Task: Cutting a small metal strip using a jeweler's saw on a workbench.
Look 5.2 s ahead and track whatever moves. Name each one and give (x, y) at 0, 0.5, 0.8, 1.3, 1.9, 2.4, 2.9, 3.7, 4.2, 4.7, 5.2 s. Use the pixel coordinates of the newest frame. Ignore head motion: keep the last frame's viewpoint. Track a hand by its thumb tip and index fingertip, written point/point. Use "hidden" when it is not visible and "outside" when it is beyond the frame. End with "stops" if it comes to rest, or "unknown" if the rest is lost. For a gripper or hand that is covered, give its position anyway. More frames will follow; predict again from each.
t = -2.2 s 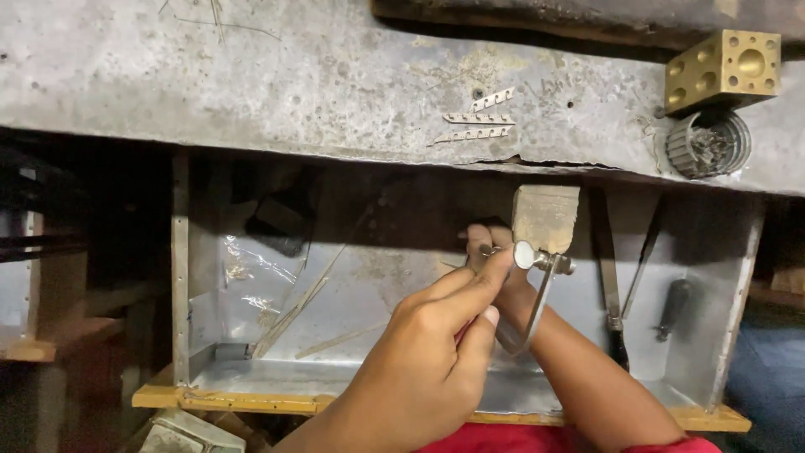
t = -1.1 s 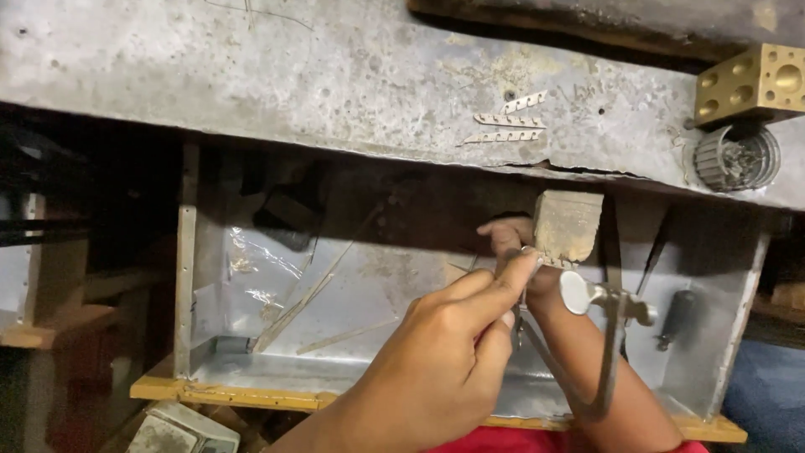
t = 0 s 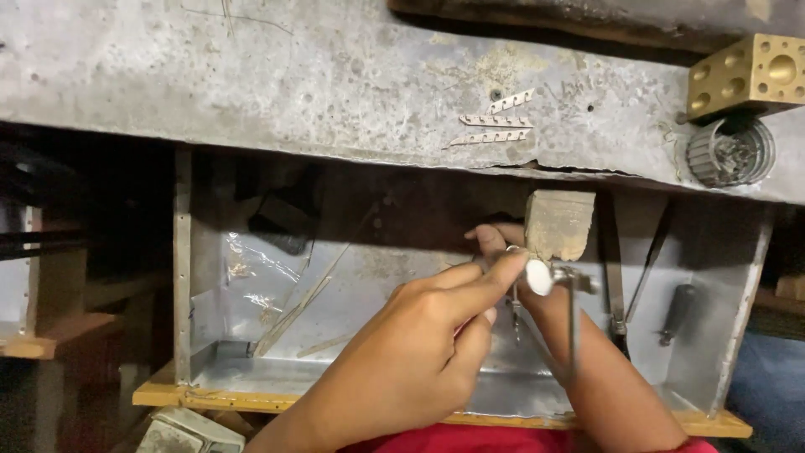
jeweler's saw: (574, 306) (564, 305) (554, 292) (583, 319) (587, 301) (561, 292) (580, 303) (604, 321) (553, 287) (583, 312) (565, 298)

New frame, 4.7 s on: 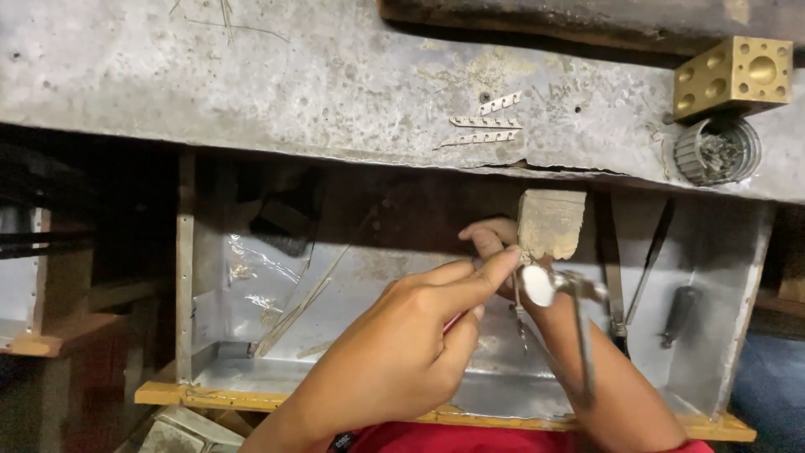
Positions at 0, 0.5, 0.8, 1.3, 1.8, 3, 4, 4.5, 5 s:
jeweler's saw: (580, 315) (562, 301) (582, 318) (547, 290) (549, 294) (566, 304) (541, 290) (541, 291) (562, 308)
red-handled pliers: (452, 322) (451, 320) (450, 317) (451, 317) (449, 318) (446, 311) stops
left hand: (466, 317)/(521, 253) (464, 317)/(520, 261) (465, 318)/(521, 258) (465, 317)/(518, 275) (460, 316)/(519, 266) (459, 312)/(520, 258) (456, 306)/(492, 303) (450, 309)/(489, 297) (450, 312)/(523, 261)
right hand: (475, 233)/(463, 240) (472, 231)/(462, 239) (477, 231)/(465, 239) (473, 241)/(462, 247) (474, 238)/(463, 242) (478, 240)/(466, 242) (472, 243)/(463, 248) (473, 249)/(468, 257) (476, 239)/(463, 241)

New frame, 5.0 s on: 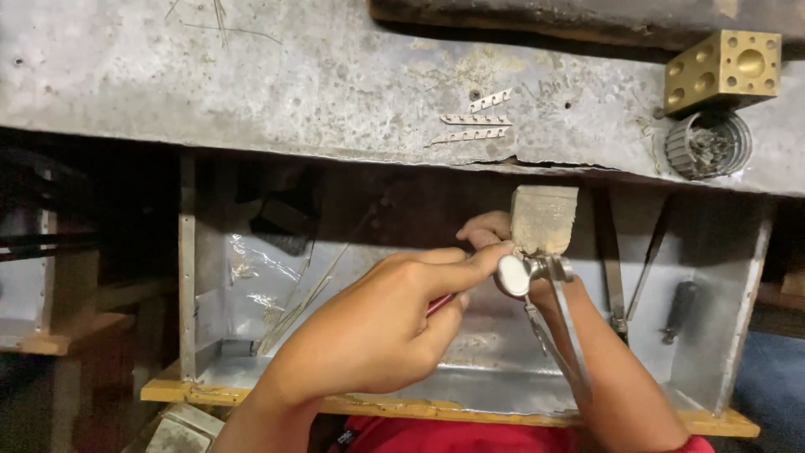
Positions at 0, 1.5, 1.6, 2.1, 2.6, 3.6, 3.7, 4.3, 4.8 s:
jeweler's saw: (561, 305) (537, 281) (554, 279) (538, 278) (540, 296) (543, 291) stops
red-handled pliers: (440, 302) (440, 303) (441, 302) (436, 303) (454, 336) stops
left hand: (444, 307)/(517, 256) (447, 303)/(466, 304) (451, 303)/(512, 267) (445, 305)/(500, 296) (484, 321)/(517, 279) (472, 319)/(513, 268) (473, 318)/(514, 265) stops
right hand: (474, 237)/(462, 239) (496, 263)/(472, 255) (490, 257)/(471, 243) (520, 254)/(470, 252) (487, 257)/(471, 259) stops

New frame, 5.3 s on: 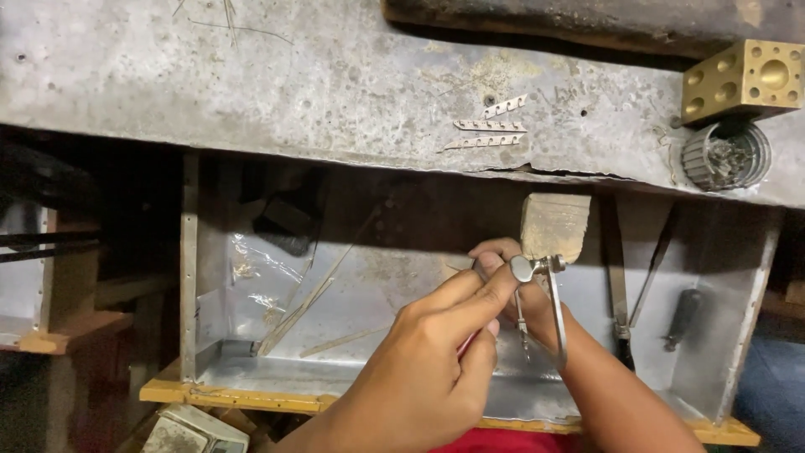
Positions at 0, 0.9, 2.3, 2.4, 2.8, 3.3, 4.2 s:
jeweler's saw: (555, 293) (568, 296) (547, 273) (536, 276) (538, 278) (556, 280) (550, 269)
red-handled pliers: (464, 344) (471, 349) (478, 351) (479, 351) (479, 351) (482, 354) (486, 358)
left hand: (483, 327)/(530, 271) (493, 333)/(531, 270) (504, 337)/(536, 279) (505, 338)/(539, 282) (503, 337)/(540, 288) (507, 338)/(536, 276) (502, 345)/(540, 279)
right hand: (487, 259)/(474, 258) (483, 237)/(472, 245) (483, 247)/(471, 254) (479, 248)/(471, 258) (480, 258)/(471, 263) (482, 246)/(470, 251) (487, 249)/(477, 252)

